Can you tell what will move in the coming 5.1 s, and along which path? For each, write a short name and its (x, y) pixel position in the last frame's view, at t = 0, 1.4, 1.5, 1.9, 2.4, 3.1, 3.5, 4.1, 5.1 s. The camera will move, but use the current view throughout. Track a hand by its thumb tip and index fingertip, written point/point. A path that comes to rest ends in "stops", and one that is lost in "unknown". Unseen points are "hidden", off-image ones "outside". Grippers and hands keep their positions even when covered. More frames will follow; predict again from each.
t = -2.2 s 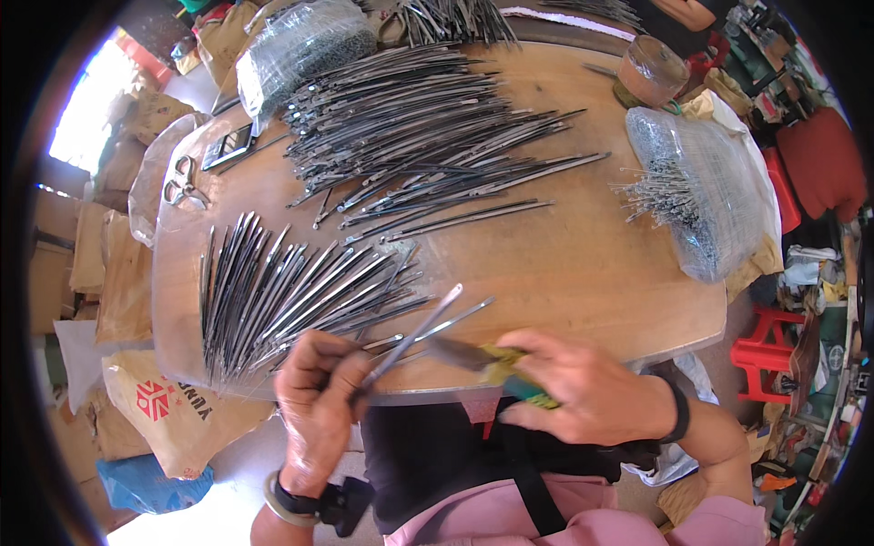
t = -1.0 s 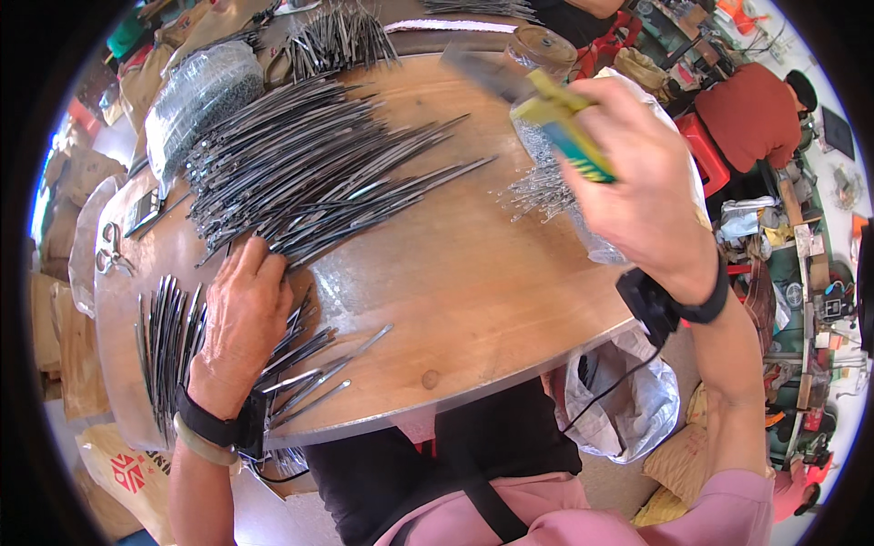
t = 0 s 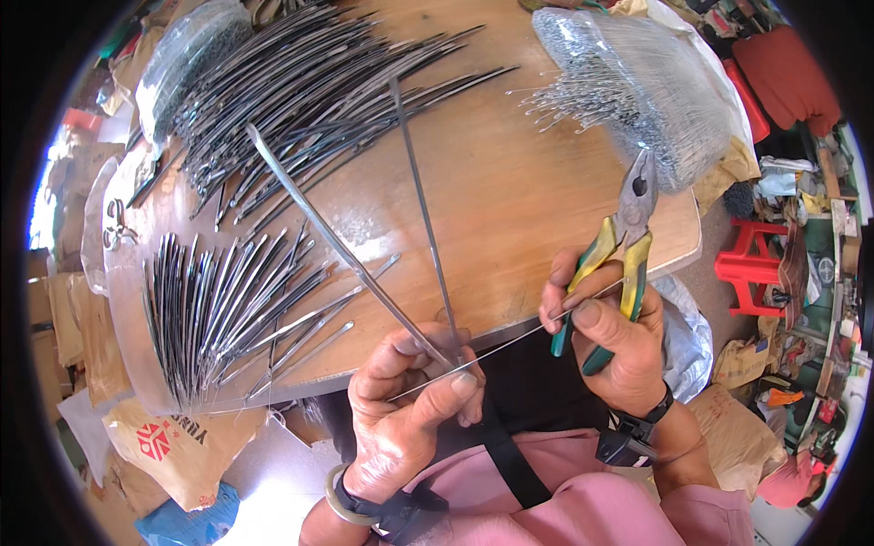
yellow-green handled pliers: (625, 239) (647, 243) (628, 246) (650, 254) (472, 314) (478, 343) (568, 318) (481, 377) (472, 311)
hinged metal umbrella rib: (389, 280) (394, 311) (400, 311) (422, 320) (426, 319) (454, 295) (428, 315) (442, 388) hidden
fanned bunch of metal ribs: (218, 307) (218, 307) (218, 307) (218, 307) (218, 307) (218, 307) (218, 307) (218, 307) (189, 310)
thin steel wire: (505, 341) hidden hidden (521, 356) (470, 367) (410, 438) (422, 453) hidden hidden
left hand: (469, 376)/(459, 345) (437, 390)/(427, 391) (442, 387)/(434, 390) (453, 407)/(444, 401) (451, 412)/(444, 412) (454, 376)/(464, 352) (438, 360)/(451, 362) (410, 391)/(414, 388) (214, 335)/(200, 303)
right hand: (580, 316)/(569, 303) (666, 281)/(647, 267) (649, 295)/(631, 281) (599, 320)/(600, 299) (531, 340)/(516, 311) (538, 364)/(514, 334) (549, 365)/(562, 329) (522, 410)/(513, 370) (489, 345)/(484, 309)

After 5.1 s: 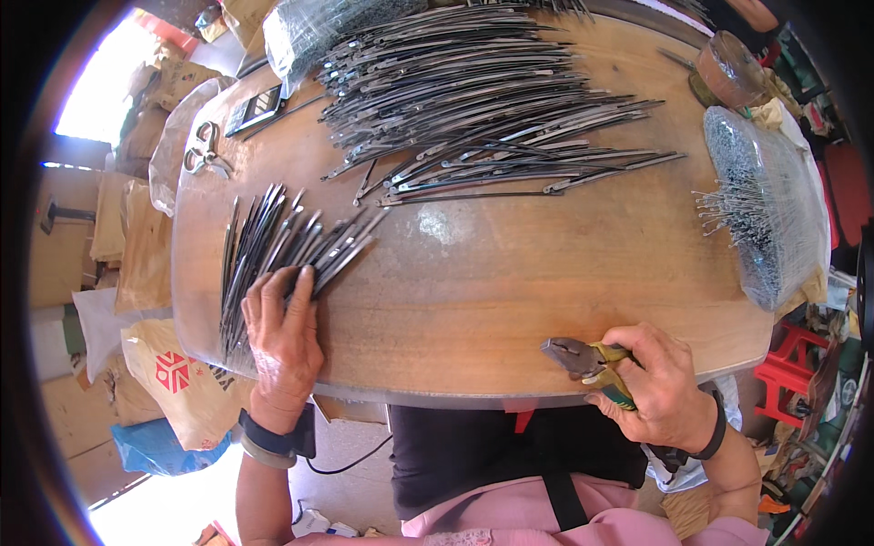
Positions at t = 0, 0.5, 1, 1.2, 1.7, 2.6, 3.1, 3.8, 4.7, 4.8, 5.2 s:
yellow-green handled pliers: (598, 366) (787, 243) (744, 136) hidden (778, 341) (721, 382) (714, 368) (615, 374) (632, 435) (678, 400) (630, 428)
hinged metal umbrella rib: (471, 195) (469, 199) (474, 180) (492, 183) (527, 288) (557, 358) (540, 357) (526, 366) (571, 383) (578, 386) (611, 426)
thin steel wire: hidden hidden hidden hidden hidden (629, 414) (617, 411) (589, 418) hidden hidden hidden
left hand: (310, 307)/(306, 270) (375, 225)/(380, 201) (382, 222)/(384, 216) (401, 233)/(402, 229) (465, 359)/(466, 344) (571, 443)/(574, 427) (549, 443)/(552, 432) (547, 450)/(550, 441) (584, 415)/(587, 417) (586, 419)/(589, 422) (591, 429)/(581, 425)
right hand: (600, 399)/(612, 368) (740, 297)/(743, 285) (753, 187)/(763, 169) unknown

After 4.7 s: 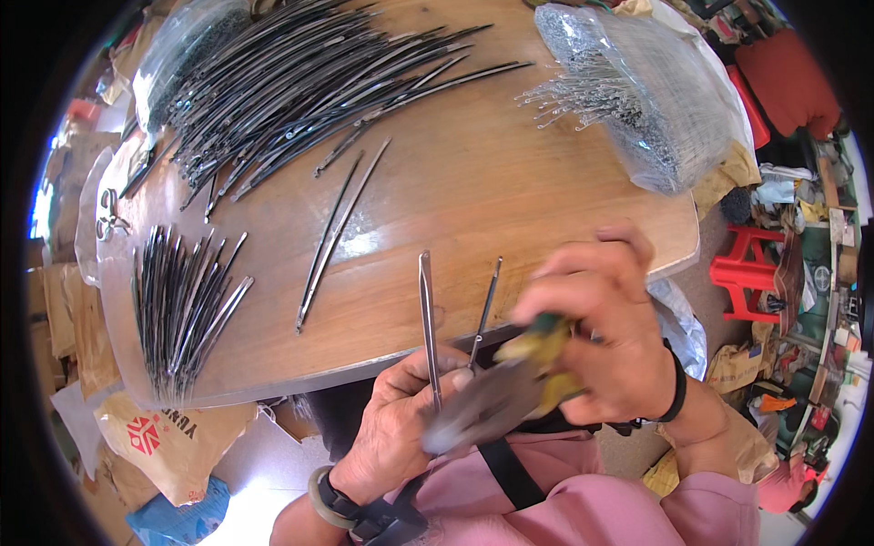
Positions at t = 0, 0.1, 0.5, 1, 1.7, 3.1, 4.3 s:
yellow-green handled pliers: (519, 379) (577, 325) (535, 371) (457, 335) outside (760, 133) (704, 220)
hinged metal umbrella rib: (440, 334) (440, 336) (496, 378) (312, 367) (231, 278) stops
hinged metal umbrella rib: (337, 232) (337, 232) (337, 232) (337, 232) (340, 223) (323, 245) (362, 304)
thin steel wire: hidden hidden hidden hidden hidden (661, 115) (533, 319)
left hand: (455, 367)/(469, 368) (452, 371)/(465, 373) (468, 381)/(450, 379) (287, 383)/(275, 379) (302, 322)/(296, 307) (308, 338)/(320, 332) (429, 403)/(426, 378)
right hand: (549, 365)/(547, 343) (564, 361)/(573, 340) (543, 418)/(533, 381) (508, 391)/(508, 333) (632, 30)/(627, 2) (735, 153)/(739, 143) (655, 288)/(658, 267)

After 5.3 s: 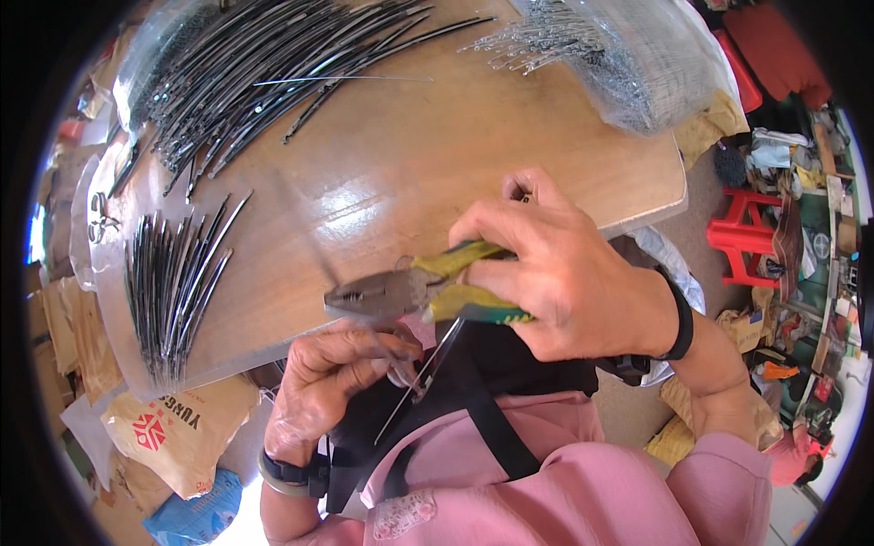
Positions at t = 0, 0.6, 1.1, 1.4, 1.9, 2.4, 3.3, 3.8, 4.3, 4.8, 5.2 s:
yellow-green handled pliers: (430, 288) (531, 289) (505, 311) (481, 325) (382, 323) (509, 87) (784, 67) (685, 169) (650, 164) (641, 165) (434, 258)
hinged metal umbrella rib: (376, 328) (408, 288) (457, 330) (465, 334) (321, 293) (272, 292) (264, 278) stops
hinged metal umbrella rib: hidden hidden hidden hidden hidden hidden (297, 138) (268, 245) (345, 268) (357, 276) (358, 292)
thin steel wire: hidden hidden hidden hidden hidden hidden (604, 114) (556, 242) (522, 316) (484, 284) (436, 315)
left hand: (393, 368)/(415, 334) (401, 329)/(412, 326) (412, 338)/(398, 332) (407, 338)/(392, 334) (317, 328)/(301, 333) (236, 329)/(217, 306) (251, 190)/(252, 186) (297, 396)/(284, 325) (399, 351)/(403, 322) (411, 349)/(406, 336) (416, 365)/(415, 353)
right hand: (507, 301)/(482, 286) (525, 317)/(526, 295) (514, 357)/(510, 321) (508, 370)/(494, 333) (431, 363)/(421, 321) (560, 102)/(551, 73) (741, 123)/(728, 90) (679, 204)/(671, 195) (642, 233)/(630, 219) (592, 246)/(590, 228) (513, 281)/(499, 242)

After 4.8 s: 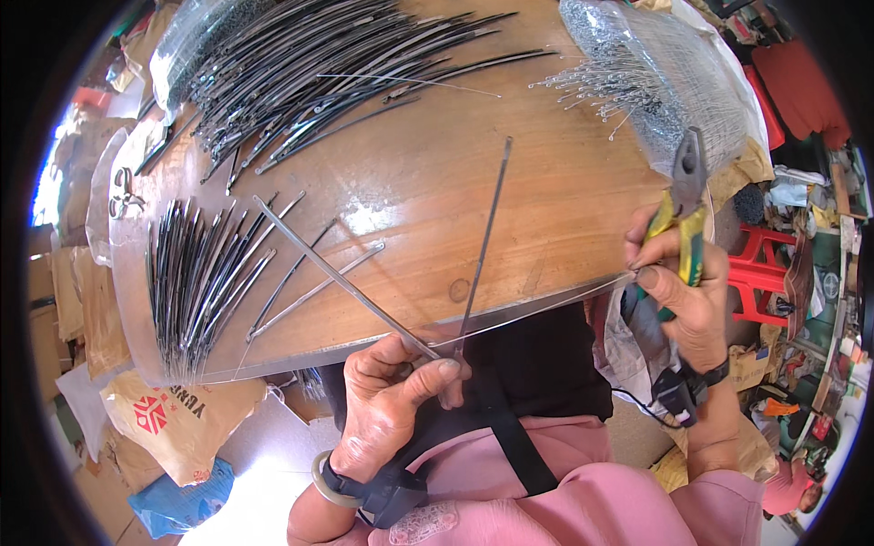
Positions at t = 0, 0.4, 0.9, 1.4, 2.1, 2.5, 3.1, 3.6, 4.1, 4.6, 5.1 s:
yellow-green handled pliers: (683, 216) (489, 285) (472, 293) (473, 324) (536, 331) (512, 341) (435, 60) (470, 237) (586, 226) (611, 220) (607, 230)
hinged metal umbrella rib: (407, 293) (400, 309) (400, 305) (445, 274) (492, 326) (492, 339) (339, 311) (334, 300) (327, 287) stops
hinged metal umbrella rib: hidden hidden hidden hidden (468, 71) (468, 71) (468, 71) (468, 71) (468, 71) (482, 71) (462, 90)
thin steel wire: (407, 81) (407, 81) (407, 81) (407, 81) (407, 81) (407, 81) (374, 76) (346, 240) (498, 270) (499, 274) (484, 286)
thin steel wire: (533, 313) (483, 338) (475, 346) (423, 413) hidden hidden hidden hidden hidden hidden hidden
left hand: (454, 368)/(448, 355) (455, 384)/(455, 372) (458, 388)/(460, 374) (450, 348)/(463, 347) (445, 346)/(443, 342) (438, 345)/(437, 343) (261, 332)/(252, 317) (355, 239)/(384, 233) (418, 279)/(447, 264) (400, 133)/(407, 113) (384, 82)/(384, 74)
right hand: (633, 285)/(632, 269) (559, 312)/(552, 276) (551, 308)/(535, 285) (542, 332)/(527, 311) (548, 387)/(538, 342) (534, 389)/(531, 350) (471, 112)/(472, 91) (496, 275)/(499, 246) (563, 287)/(560, 279) (582, 283)/(583, 282) (583, 293)/(586, 291)

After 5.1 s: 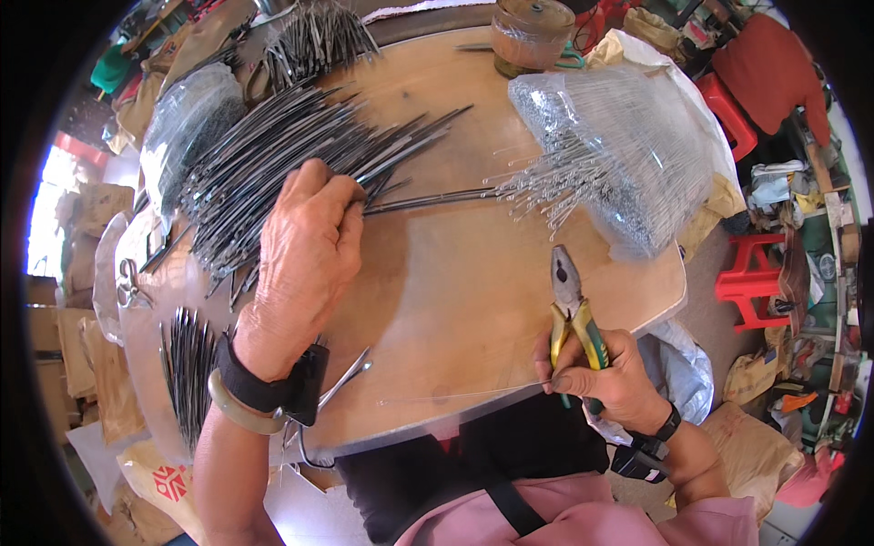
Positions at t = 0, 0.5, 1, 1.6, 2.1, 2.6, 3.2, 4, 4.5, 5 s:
yellow-green handled pliers: (574, 321) (571, 341) (601, 333) (515, 402) (534, 361) (646, 326) (630, 323) (469, 423) (481, 449) (514, 410)
hinged metal umbrella rib: (430, 199) (447, 213) (304, 148) (458, 349) (464, 366) (403, 403) (408, 409) (412, 475) (430, 430) (388, 421)
thin steel wire: (462, 394) (471, 424) (499, 402) (420, 447) (413, 452) (496, 447) (502, 431) (430, 505) outside hidden
left hand: (356, 210)/(355, 200) (385, 226)/(380, 216) (270, 260)/(263, 234) (435, 444)/(415, 407) (445, 451)/(426, 416) (441, 481)/(444, 432) (442, 472)/(440, 464) (414, 495)/(425, 471) (445, 463)/(454, 472) (414, 457)/(423, 449)
right hand: (553, 383)/(559, 378) (551, 411)/(560, 397) (573, 398)/(583, 388) (506, 459)/(522, 422) (512, 424)/(513, 414) (616, 394)/(612, 376) (589, 387)/(593, 369) (496, 449)/(484, 427) (511, 446)/(504, 432) (511, 462)/(500, 430)

